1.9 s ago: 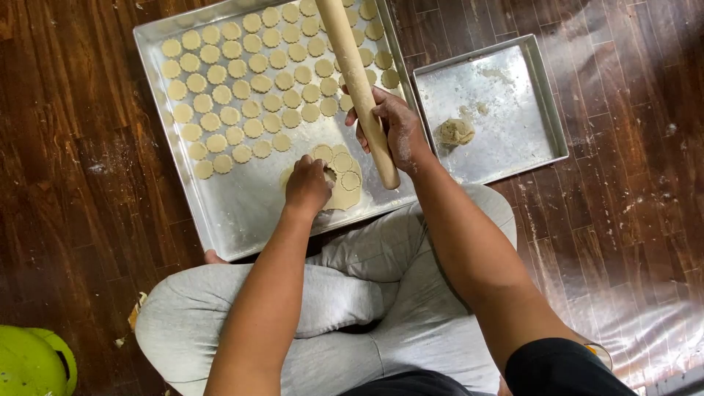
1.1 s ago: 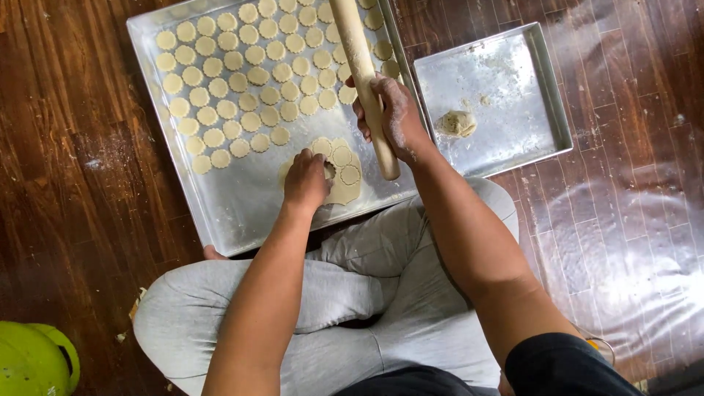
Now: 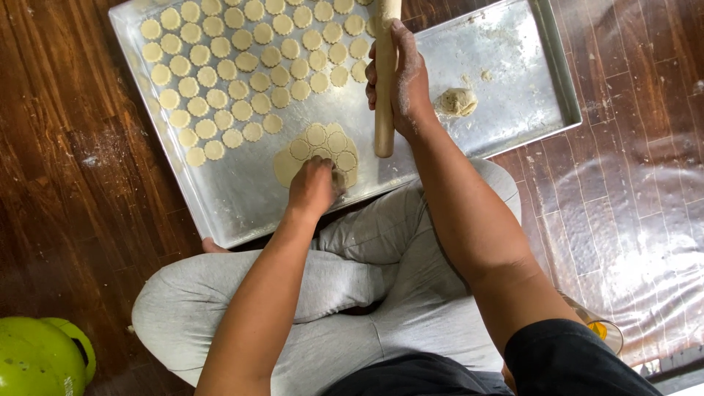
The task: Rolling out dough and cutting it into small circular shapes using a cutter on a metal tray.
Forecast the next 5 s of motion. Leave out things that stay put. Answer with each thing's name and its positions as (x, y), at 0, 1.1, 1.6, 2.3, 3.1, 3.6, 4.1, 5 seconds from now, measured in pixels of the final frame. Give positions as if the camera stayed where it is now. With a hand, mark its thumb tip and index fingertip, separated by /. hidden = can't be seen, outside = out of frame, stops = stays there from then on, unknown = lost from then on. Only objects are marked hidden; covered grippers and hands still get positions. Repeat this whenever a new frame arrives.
wooden rolling pin: (386, 55) (314, 50) (336, 183) (333, 178) (335, 179) (332, 177) (331, 179) (310, 75)
left hand: (338, 186)/(331, 174) (240, 138)/(219, 128) (298, 160)/(293, 166) (283, 149)/(282, 156) (291, 157)/(284, 159) (286, 145)/(278, 147) (284, 151)/(278, 150) (317, 181)/(323, 164)
right hand: (403, 27)/(372, 57) (337, 90)/(346, 97) (344, 169)/(356, 164) (342, 153)/(346, 154) (345, 157)/(348, 150) (337, 145)/(337, 131) (331, 150)/(338, 134) (359, 119)/(368, 100)

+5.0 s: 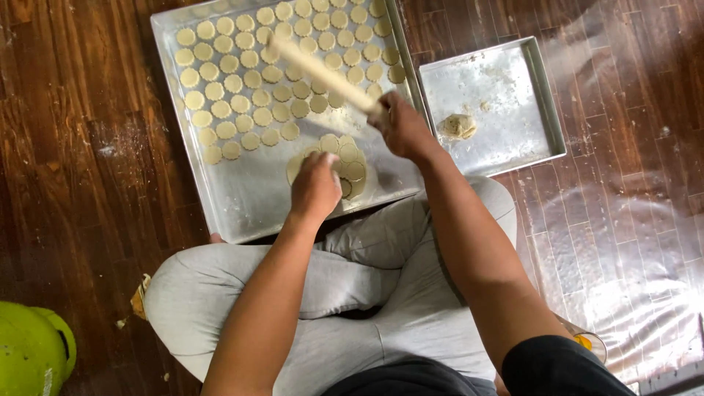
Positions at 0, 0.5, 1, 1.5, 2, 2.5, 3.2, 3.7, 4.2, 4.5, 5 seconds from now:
wooden rolling pin: (330, 80) (349, 51) (355, 52) (352, 58) (349, 59) (338, 60) (322, 186) (319, 183) (320, 186) (321, 184) (320, 190)
fluted round metal cutter: (342, 187) (342, 185) (316, 175) (319, 183) (321, 184) (322, 183) stops
left hand: (328, 175)/(335, 160) (340, 192)/(342, 175) (320, 184)/(312, 164) (317, 187)/(312, 173) (319, 191)/(315, 174) (324, 186)/(313, 167) (276, 158)/(268, 159) (274, 158)/(264, 151) (273, 154)/(261, 145) (277, 159)/(256, 146) (276, 159)/(259, 144)
right hand: (370, 124)/(379, 108) (373, 99)/(385, 90) (375, 95)/(385, 89) (370, 95)/(381, 90) (369, 97)/(380, 90) (365, 104)/(374, 95) (340, 191)/(339, 176) (328, 161)/(333, 133) (323, 161)/(330, 132) (325, 165)/(328, 137) (329, 169)/(328, 137)

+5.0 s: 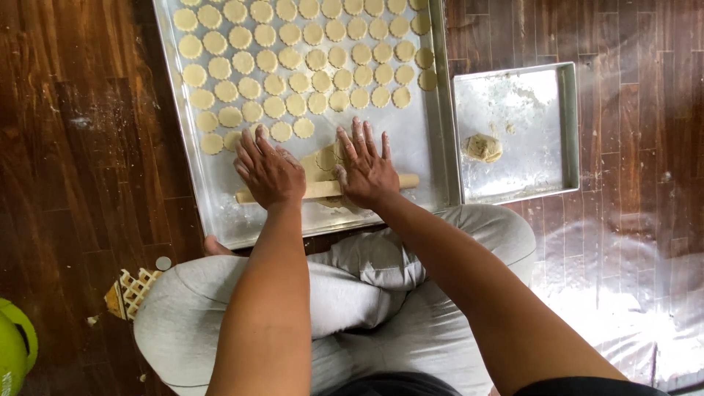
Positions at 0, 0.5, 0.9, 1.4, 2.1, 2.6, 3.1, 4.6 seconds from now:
wooden rolling pin: (327, 189) (331, 193) (366, 158) (450, 55) (448, 59) (434, 61) (427, 63) (309, 155)
fluted round metal cutter: (334, 178) (334, 178) (334, 178) (331, 180) (300, 160) (311, 165) (312, 164) hidden
left hand: (278, 148)/(259, 128) (275, 154)/(251, 132) (279, 156)/(285, 143) (329, 193)/(328, 170) (306, 169)/(296, 151) (316, 175)/(308, 154) (313, 172)/(308, 155) (260, 126)/(238, 109)
right hand: (339, 167)/(341, 129) (331, 182)/(344, 146) (388, 156)/(387, 139) (419, 98)/(431, 88) (424, 94)/(433, 89) (416, 94)/(427, 88) (411, 94)/(423, 88) (335, 141)/(337, 109)

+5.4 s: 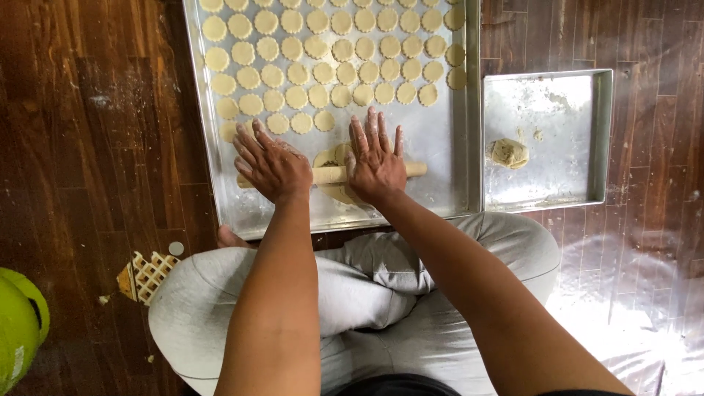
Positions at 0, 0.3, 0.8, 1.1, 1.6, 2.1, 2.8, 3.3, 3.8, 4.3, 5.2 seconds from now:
wooden rolling pin: (331, 175) (332, 174) (331, 176) (336, 199) (428, 108) (570, 134) (599, 197) stops
fluted round metal cutter: (329, 165) (329, 165) (329, 165) (329, 165) (329, 165) (329, 165) (333, 172) (383, 172) (443, 173) (438, 176) (444, 179)
rolled dough sheet: (338, 161) (338, 161) (338, 161) (338, 161) (338, 161) (338, 161) (338, 161) (338, 161) (338, 161) (338, 161) (364, 196)
left hand: (276, 141)/(254, 123) (274, 134)/(251, 116) (278, 134)/(243, 120) (274, 111)/(210, 97) (258, 113)/(186, 90) (296, 115)/(258, 92) (312, 162)/(308, 157) (318, 162)/(317, 154) (319, 150)/(317, 148) (319, 148)/(314, 146) (372, 173)/(368, 165)
right hand: (350, 156)/(356, 117) (340, 145)/(351, 104) (329, 163)/(351, 118) (349, 194)/(364, 149) (493, 111)/(483, 113) (536, 166)/(559, 167) (333, 198)/(327, 167) (394, 156)/(414, 126) (453, 186)/(478, 157) (443, 195)/(447, 188) (372, 187)/(365, 179)

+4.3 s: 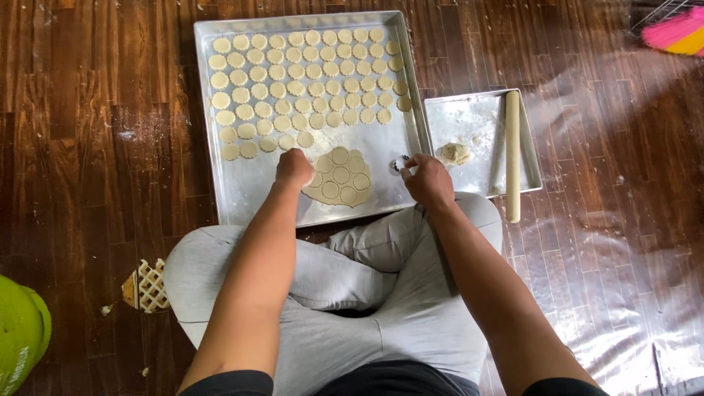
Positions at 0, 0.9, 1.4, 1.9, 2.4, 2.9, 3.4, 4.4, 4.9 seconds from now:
rolled dough sheet: (339, 177) (344, 182) (352, 174) (356, 172) (345, 171) (345, 172) (352, 178) (358, 172) (358, 162)
left hand: (308, 163)/(304, 164) (346, 157)/(344, 158) (347, 173)/(341, 150) (332, 160)/(332, 155) (331, 156)/(329, 152) (337, 151)/(333, 151) (324, 164)/(327, 163) (308, 149)/(310, 147) (317, 140)/(315, 138)
right hand: (405, 174)/(408, 170) (350, 180)/(344, 174) (355, 173)/(348, 169) (377, 162)/(367, 161) (356, 173)/(351, 167) (352, 173)/(350, 170) (354, 168)/(353, 166) (363, 158)/(364, 161) (358, 156)/(359, 159)

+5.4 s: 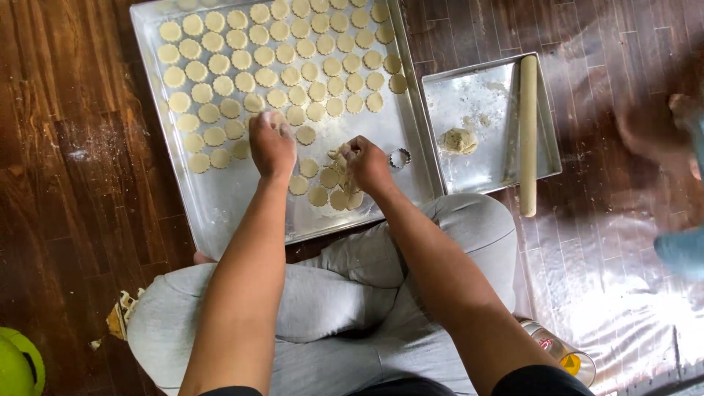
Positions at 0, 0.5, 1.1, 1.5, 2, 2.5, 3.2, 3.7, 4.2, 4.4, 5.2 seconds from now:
rolled dough sheet: (344, 168) (349, 167) (353, 164) (366, 166) (371, 171) (336, 198) (307, 195) (363, 188) (379, 170) (379, 176) (343, 194)
left hand: (282, 125)/(276, 116) (333, 153)/(331, 137) (342, 157)/(337, 153) (345, 155)/(341, 154) (365, 168)/(370, 159) (316, 170)/(328, 182) (266, 150)/(278, 168) (372, 187)/(366, 191) (392, 199)/(382, 196) (385, 190)/(367, 180) (329, 175)/(342, 160)
right hand: (339, 154)/(343, 156) (362, 147)/(355, 150) (354, 145)/(353, 153) (377, 133)/(373, 141) (378, 142)/(374, 147) (331, 231)/(332, 223) (312, 221)/(311, 173) (365, 165)/(340, 180) (385, 157)/(373, 139) (413, 138)/(375, 149) (329, 213)/(351, 148)

